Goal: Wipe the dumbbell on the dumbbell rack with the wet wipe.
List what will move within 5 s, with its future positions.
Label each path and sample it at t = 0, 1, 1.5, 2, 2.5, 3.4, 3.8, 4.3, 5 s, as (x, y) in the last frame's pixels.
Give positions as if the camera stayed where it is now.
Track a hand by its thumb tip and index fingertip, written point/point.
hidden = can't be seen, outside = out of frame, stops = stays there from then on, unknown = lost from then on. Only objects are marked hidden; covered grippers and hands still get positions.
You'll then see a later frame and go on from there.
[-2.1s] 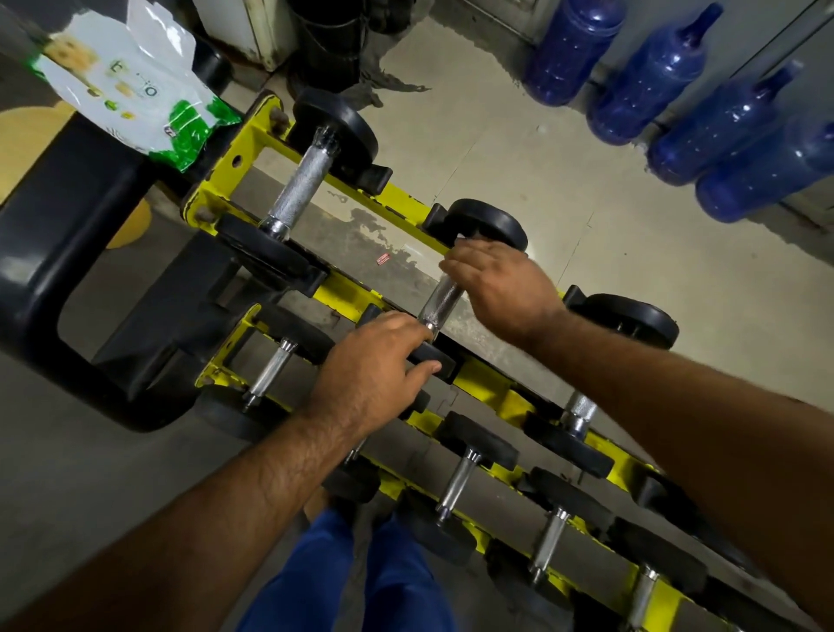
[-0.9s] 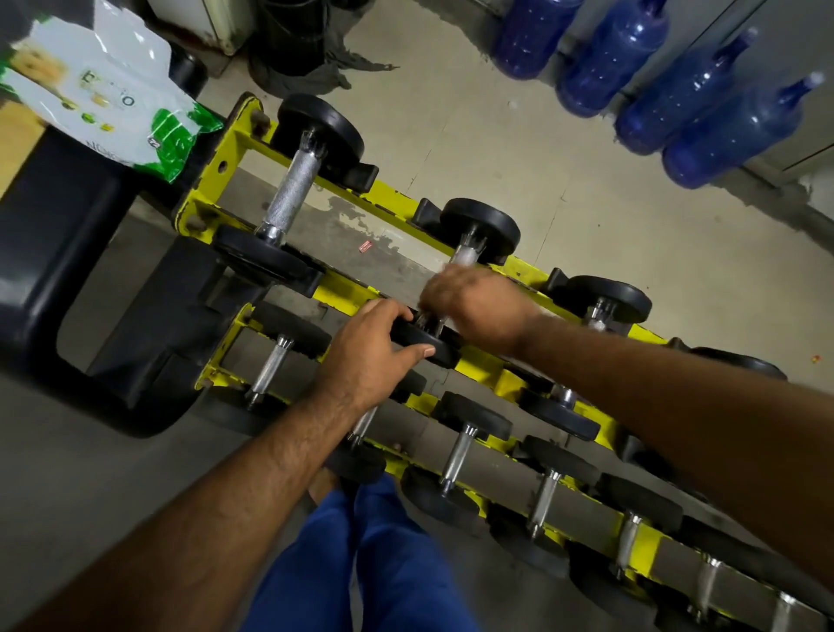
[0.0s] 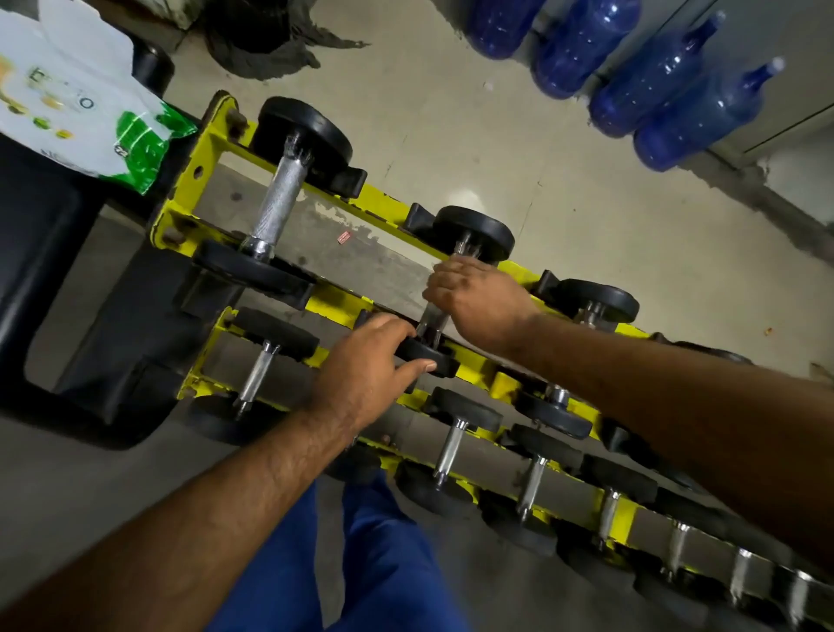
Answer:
white wet wipe: hidden hidden hidden hidden (443, 257) (459, 239) (442, 254) (434, 262) (440, 261)
left hand: (434, 358)/(414, 332) (434, 358)/(413, 333) (433, 358)/(412, 334) (404, 369)/(398, 325) (400, 355)/(398, 330) (401, 383)/(432, 345) (443, 361)/(427, 337) (437, 362)/(423, 338) (434, 361)/(422, 336)
right hand: (453, 297)/(434, 294) (440, 325)/(423, 325) (442, 323)/(422, 318) (453, 288)/(423, 283) (463, 292)/(433, 281) (476, 275)/(453, 257) (463, 285)/(440, 260) (456, 290)/(430, 270) (449, 298)/(429, 277)

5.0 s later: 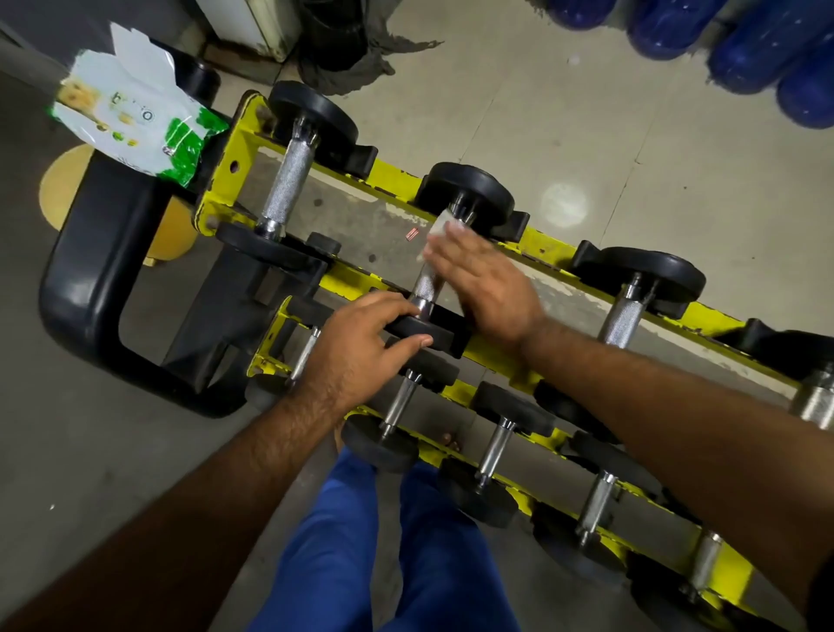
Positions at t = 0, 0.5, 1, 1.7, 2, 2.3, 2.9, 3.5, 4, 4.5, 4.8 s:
white wet wipe: (439, 231) (432, 243) (419, 266) (453, 226) (454, 229) (456, 232) (460, 238) (457, 232) (450, 229) (444, 226) (451, 244)
black dumbbell with chrome handle: (438, 258) (440, 258) (445, 258) (451, 264) (457, 266) (458, 267) (465, 268) (463, 270) (463, 266) (454, 267) (449, 262)
left hand: (425, 337)/(414, 310) (426, 339)/(409, 312) (422, 333)/(408, 310) (419, 327)/(404, 306) (426, 329)/(407, 307) (428, 330)/(411, 308) (410, 331)/(400, 305) (411, 325)/(402, 302) (405, 327)/(400, 302) stops
right hand: (449, 271)/(429, 250) (452, 270)/(426, 254) (443, 302)/(414, 289) (442, 267)/(433, 267) (447, 276)/(432, 274) (444, 250)/(441, 258) (446, 295)/(428, 293) (437, 291)/(430, 293) (432, 304)/(419, 303) (464, 270)/(436, 249) (463, 268)/(428, 252)

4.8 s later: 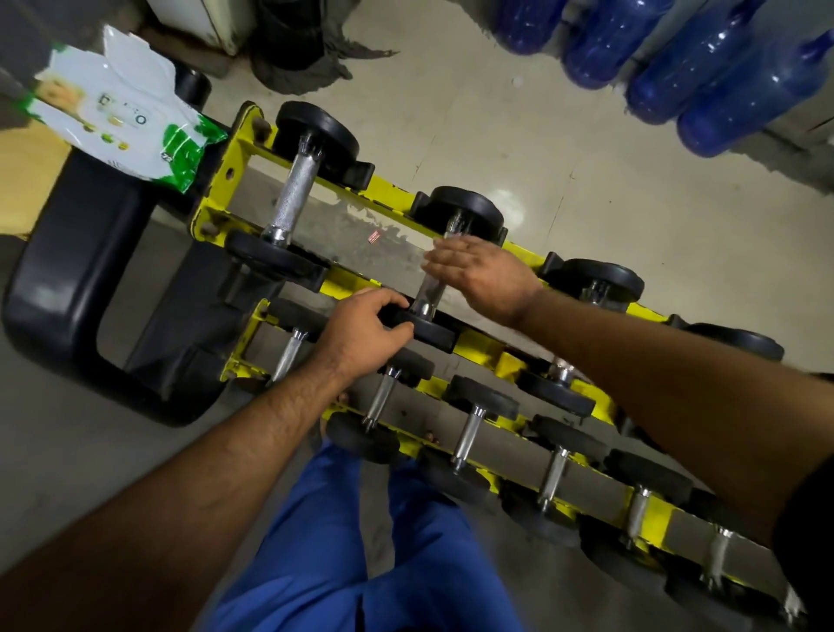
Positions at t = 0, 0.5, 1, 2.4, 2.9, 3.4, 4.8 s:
white wet wipe: (449, 255) (466, 285) (562, 325) (572, 311) (564, 339) (563, 337) (578, 321)
left hand: (408, 324)/(406, 305) (425, 312)/(421, 305) (511, 355)/(506, 330) (596, 404)/(567, 388) (596, 404)/(568, 387) (584, 402)/(569, 388) (582, 401)/(565, 386)
right hand: (458, 276)/(426, 261) (489, 290)/(457, 281) (587, 330)/(552, 320) (600, 328)/(570, 313) (585, 360)/(558, 348) (579, 365)/(555, 347) (582, 359)/(552, 342)

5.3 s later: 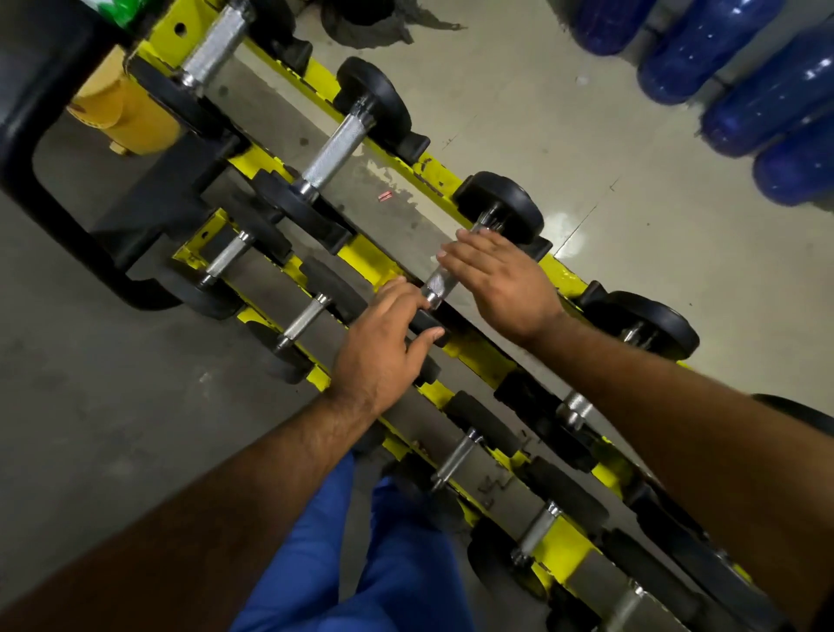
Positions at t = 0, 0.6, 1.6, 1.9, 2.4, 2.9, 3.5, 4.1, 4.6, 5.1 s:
left hand: (439, 329)/(425, 307) (431, 321)/(431, 306) (440, 329)/(423, 297) (429, 318)/(424, 300) (424, 315)/(420, 299) (425, 317)/(417, 299) (425, 314)/(416, 297) (422, 314)/(416, 299) (420, 314)/(415, 298) (413, 310)/(411, 295)
right hand: (466, 270)/(445, 250) (471, 269)/(453, 245) (472, 276)/(460, 269) (460, 282)/(449, 278) (460, 292)/(443, 290) (464, 293)/(452, 285) (448, 290)/(446, 297) (455, 314)/(437, 292) (461, 291)/(445, 279) (448, 302)/(432, 295)

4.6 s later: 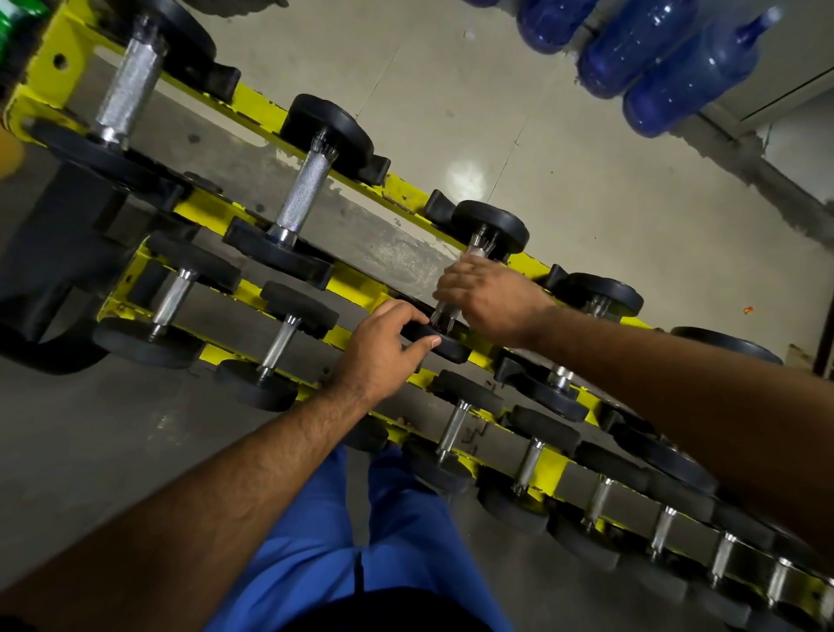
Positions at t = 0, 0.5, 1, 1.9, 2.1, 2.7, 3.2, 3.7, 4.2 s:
white wet wipe: hidden hidden hidden hidden hidden (458, 240) (459, 238) (450, 258) (435, 286)
left hand: (435, 336)/(425, 322) (427, 333)/(419, 320) (414, 348)/(412, 315) (407, 351)/(432, 326) (409, 357)/(439, 328) (449, 346)/(434, 325) (451, 343)/(433, 325) (444, 338)/(431, 318) (434, 333)/(422, 313)
right hand: (458, 303)/(438, 293) (449, 316)/(429, 310) (462, 277)/(438, 276) (477, 269)/(455, 260) (468, 265)/(453, 253) (462, 285)/(444, 260) (480, 271)/(460, 243) (472, 281)/(447, 261) (452, 326)/(425, 309)

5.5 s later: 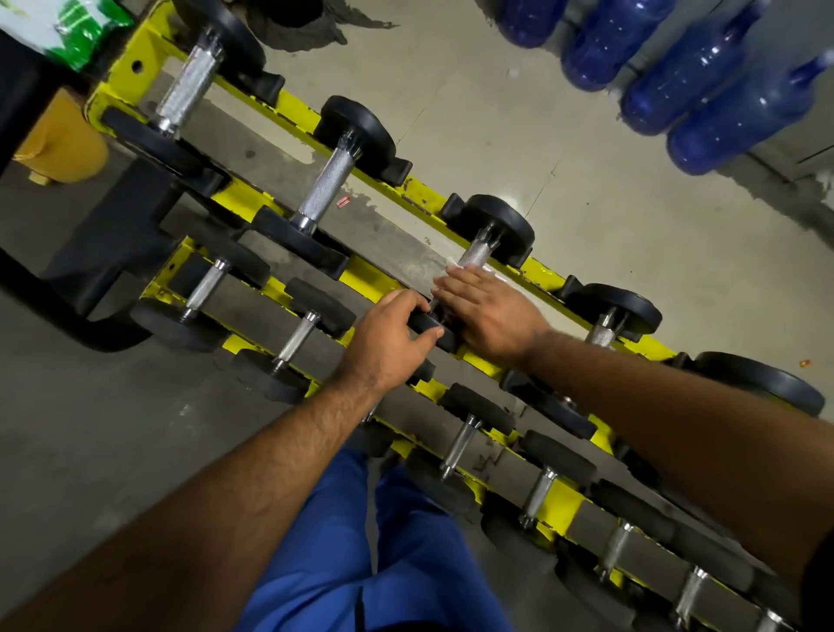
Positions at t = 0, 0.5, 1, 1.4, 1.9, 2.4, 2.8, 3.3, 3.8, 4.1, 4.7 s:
white wet wipe: (453, 267) (475, 231) hidden hidden hidden hidden (502, 305) (564, 406) (648, 424) (639, 384) (584, 336)
left hand: (440, 327)/(428, 309) (441, 325)/(428, 309) (443, 334)/(431, 308) (444, 332)/(430, 309) (441, 333)/(428, 310) (429, 326)/(417, 302) (447, 335)/(441, 316) (518, 420)/(526, 393) (615, 463)/(606, 430) (622, 450)/(589, 412) (590, 425)/(567, 412)
right hand: (450, 322)/(438, 293) (478, 271)/(460, 250) (460, 282)/(458, 278) (453, 303)/(440, 301) (450, 290)/(445, 292) (455, 298)/(432, 294) (513, 313)/(490, 305) (572, 416)/(557, 397) (664, 433)/(647, 412) (659, 401)/(640, 381) (607, 361)/(592, 339)

